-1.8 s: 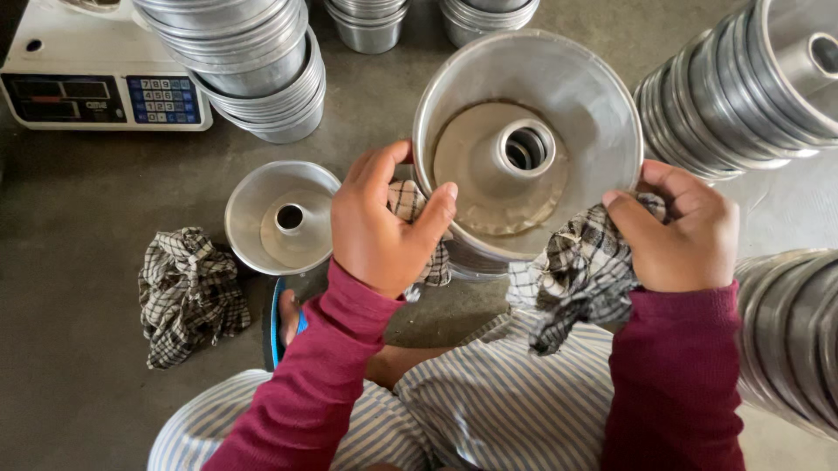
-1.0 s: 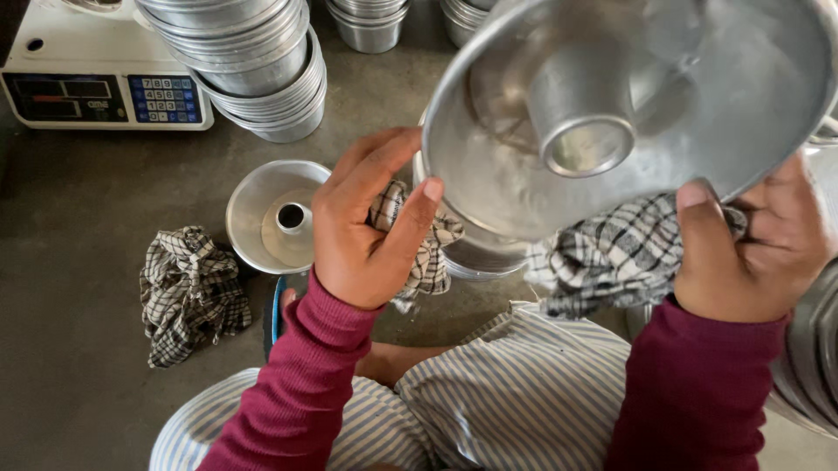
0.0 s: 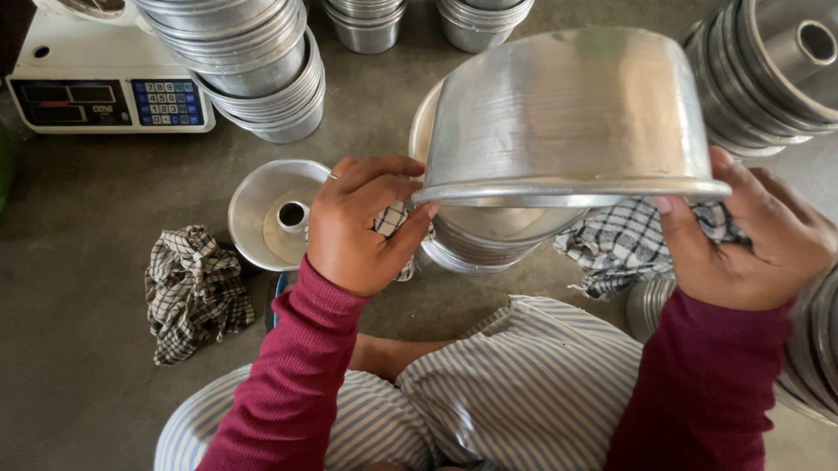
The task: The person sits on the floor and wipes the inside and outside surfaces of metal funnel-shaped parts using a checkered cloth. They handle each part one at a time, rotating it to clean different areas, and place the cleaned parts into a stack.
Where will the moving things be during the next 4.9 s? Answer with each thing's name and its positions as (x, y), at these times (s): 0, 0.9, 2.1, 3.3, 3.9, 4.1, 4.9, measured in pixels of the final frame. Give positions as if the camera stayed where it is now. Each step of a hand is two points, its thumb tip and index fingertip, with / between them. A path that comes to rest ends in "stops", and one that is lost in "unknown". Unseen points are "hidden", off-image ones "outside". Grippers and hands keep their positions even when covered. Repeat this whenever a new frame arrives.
aluminium tube cake pan: (567, 120) (406, 295) (371, 326) (385, 270) (420, 309) (377, 333) (407, 338)
cream checkered cloth: (398, 230) (304, 417) (336, 401) (430, 392) (355, 327) (303, 360) (330, 370)
black and white checkered cloth: (628, 243) (525, 351) hidden hidden hidden hidden hidden
left hand: (427, 210)/(417, 192) (273, 373)/(358, 254) (361, 337)/(369, 311) (403, 361)/(373, 308) (358, 360)/(362, 323) (335, 353)/(350, 296) (374, 401)/(367, 317)
right hand: (674, 197)/(718, 153) (519, 275)/(522, 236) (342, 344)/(323, 317) (358, 346)/(353, 289) (371, 325)/(371, 282) (349, 373)/(337, 339) (370, 329)/(354, 307)

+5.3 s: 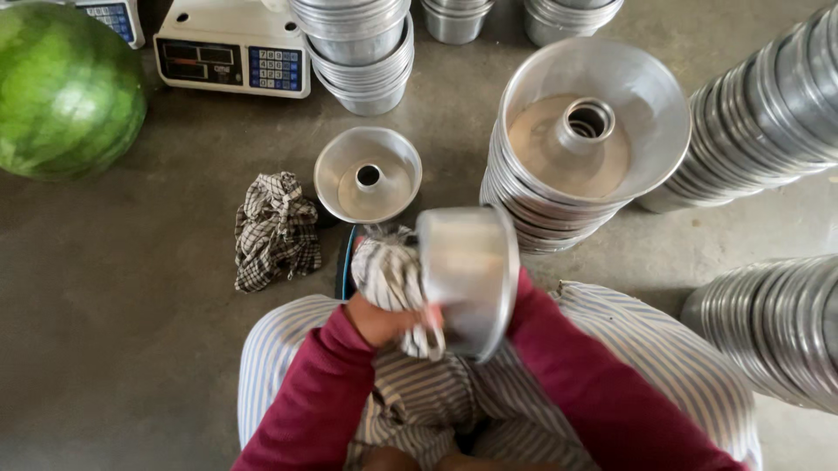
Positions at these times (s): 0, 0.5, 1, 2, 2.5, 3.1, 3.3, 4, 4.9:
aluminium tube cake pan: (467, 280) (435, 261) (438, 283) (434, 258) (780, 226) (642, 243) (667, 242) (735, 272) (735, 280)
aluminium tube cake pan: (593, 122) (593, 122) (593, 122) (593, 122) (593, 122) (593, 122) (593, 122) (593, 122) (594, 86)
cream checkered cloth: (395, 288) (375, 282) (376, 295) (350, 293) (422, 293) (433, 293) (424, 291) (415, 284) (451, 126)
black and white checkered cloth: hidden hidden hidden (441, 321) outside (619, 282) (634, 281) (698, 312) (655, 183)
left hand: (432, 321)/(439, 276) (419, 277)/(411, 231) (405, 288)/(408, 244) (356, 252)/(385, 232) (417, 277)/(375, 233) (426, 265)/(396, 230) (416, 265)/(387, 237) (407, 263)/(376, 244) (507, 132)/(482, 104)
right hand: (438, 261)/(421, 247) (420, 275)/(403, 261) (414, 285)/(407, 260) (437, 360)/(434, 319) (706, 344)/(738, 293) (622, 284)/(619, 282) (632, 302)/(639, 285) (700, 328)/(702, 309) (642, 147)/(673, 125)

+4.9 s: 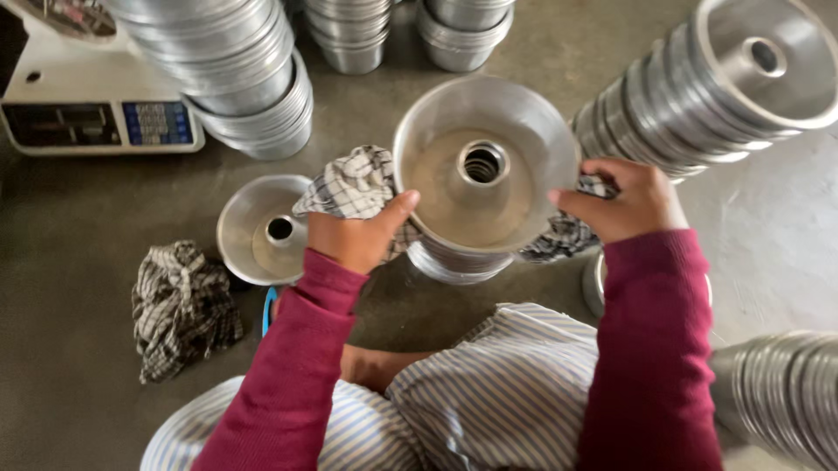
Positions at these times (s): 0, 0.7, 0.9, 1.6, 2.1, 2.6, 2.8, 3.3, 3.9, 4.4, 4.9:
aluminium tube cake pan: (486, 162) (543, 118) (540, 145) (538, 157) (556, 162) (346, 303) (316, 281) (332, 313) (356, 340) (362, 339) (355, 331)
cream checkered cloth: (356, 194) (352, 205) (361, 214) (281, 200) (352, 230) (250, 350) (243, 342) (278, 330) (311, 347) stops
black and white checkered cloth: (570, 229) (593, 231) (593, 238) (604, 241) (589, 294) (440, 398) (449, 330) hidden hidden hidden hidden
left hand: (417, 194)/(387, 168) (421, 208)/(401, 188) (413, 216)/(396, 190) (275, 241)/(263, 207) (369, 256)/(361, 221) (290, 319)/(292, 296) (265, 333)/(265, 315) (312, 328)/(319, 309) (356, 358)/(319, 308) (349, 361)/(319, 313) (334, 342)/(294, 297)
right hand: (552, 196)/(579, 169) (631, 204)/(650, 172) (629, 213)/(647, 208) (629, 223)/(646, 220) (594, 233)/(592, 218) (436, 327)/(436, 315) (486, 275)/(482, 278) (315, 358)/(298, 308) (323, 326)/(312, 281) (325, 328)/(319, 286) (330, 334)/(323, 294)

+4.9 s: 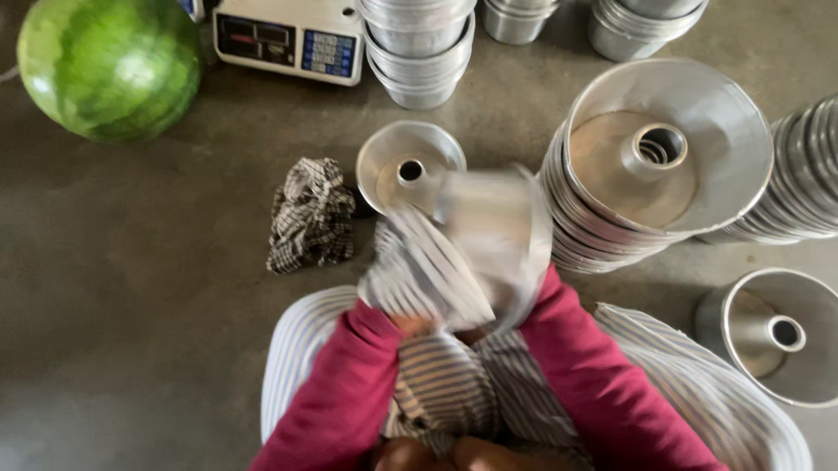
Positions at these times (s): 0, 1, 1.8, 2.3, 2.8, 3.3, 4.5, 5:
aluminium tube cake pan: (491, 246) (461, 248) (474, 261) (486, 261) (477, 263) (458, 259) (493, 264) outside
cream checkered cloth: (422, 272) (394, 260) (404, 262) (416, 267) (418, 264) (414, 263) (393, 270) (614, 330)
black and white checkered cloth: hidden hidden hidden hidden hidden hidden (464, 340) outside
left hand: (443, 268)/(419, 219) (393, 239)/(401, 212) (432, 273)/(422, 240) (444, 285)/(421, 227) (447, 264)/(436, 230) (464, 275)/(448, 230) (407, 236)/(428, 228) (622, 282)/(632, 299)
right hand: (442, 260)/(443, 224) (425, 256)/(420, 228) (433, 247)/(420, 220) (446, 252)/(438, 216) (443, 260)/(440, 227) (439, 250)/(437, 216) (483, 390)/(477, 326) (805, 436)/(832, 402)

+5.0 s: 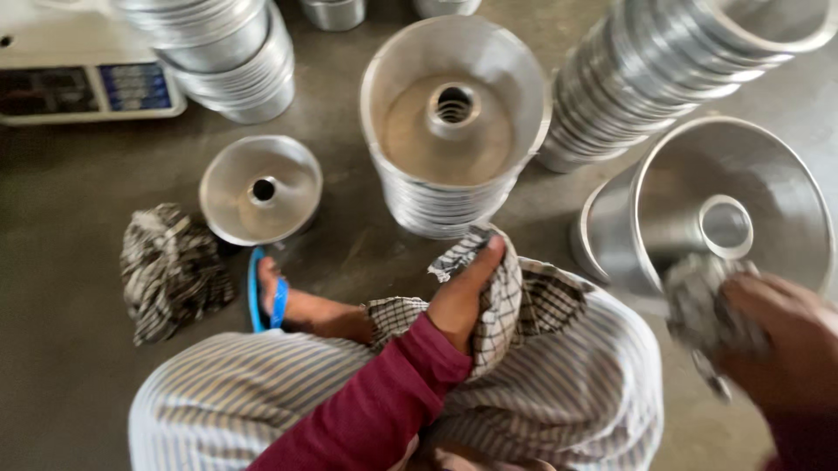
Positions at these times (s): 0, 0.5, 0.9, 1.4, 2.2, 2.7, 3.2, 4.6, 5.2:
aluminium tube cake pan: (717, 222) (631, 242) stops
aluminium tube cake pan: (454, 106) (454, 106) (454, 106) (437, 84) (463, 69) (471, 103) (485, 72) (387, 136) (386, 129)
cream checkered cloth: (498, 298) (387, 285) (340, 133) (342, 136) (336, 166) (320, 204) (312, 233) (242, 248) (284, 279)
black and white checkered cloth: (707, 307) (662, 251) (572, 197) (506, 217) (525, 193) (527, 198) (501, 234) (460, 283) (467, 278)
left hand: (492, 250)/(504, 264) (335, 231)/(373, 219) (372, 121)/(357, 123) (382, 144)/(366, 151) (376, 176)/(366, 148) (314, 213)/(328, 187) (282, 238)/(283, 238) (206, 229)/(219, 240) (206, 247)/(230, 218)
right hand: (672, 338)/(684, 300) (649, 252)/(676, 239) (567, 142)/(578, 126) (504, 154)/(502, 107) (559, 142)/(607, 75) (568, 136)/(605, 82) (542, 157)/(543, 110) (473, 207)/(456, 169) (479, 204)/(458, 165)

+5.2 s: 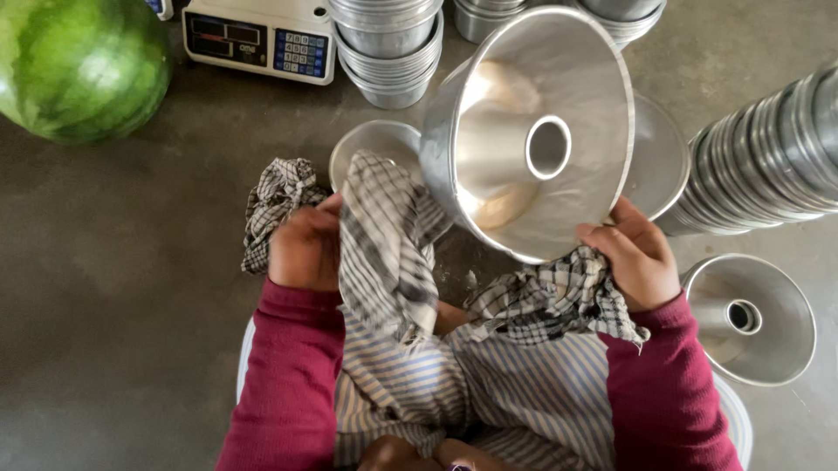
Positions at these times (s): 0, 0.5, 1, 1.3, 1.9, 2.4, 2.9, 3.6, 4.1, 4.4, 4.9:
aluminium tube cake pan: (530, 136) (475, 171) (449, 206) (434, 206) (455, 255) (452, 245) (448, 251) (477, 268) (485, 268) (460, 266) (465, 276)
cream checkered cloth: (390, 246) (379, 274) (346, 279) (321, 271) (369, 287) (404, 317) (381, 304) (410, 323) (418, 341) (389, 276) (405, 323)
black and white checkered cloth: (553, 296) (522, 323) (492, 351) (576, 335) (480, 219) hidden hidden hidden hidden hidden hidden
left hand: (337, 198)/(362, 179) (396, 243)/(399, 182) (375, 221)/(384, 186) (345, 206)/(363, 179) (386, 269)/(409, 243) (408, 278)/(432, 260) (393, 272)/(412, 245) (420, 283)/(433, 249) (431, 316)/(445, 273) (407, 282)/(420, 247) (413, 294)/(424, 257)
right hand: (588, 229)/(576, 187) (536, 255)/(526, 224) (500, 286)/(499, 262) (633, 219)/(570, 191) (430, 293)/(412, 273) (472, 234)/(470, 200) (423, 306)/(413, 280) (472, 224)/(446, 207) (497, 216)/(445, 210) (458, 231)/(427, 214) (491, 214)/(443, 204)

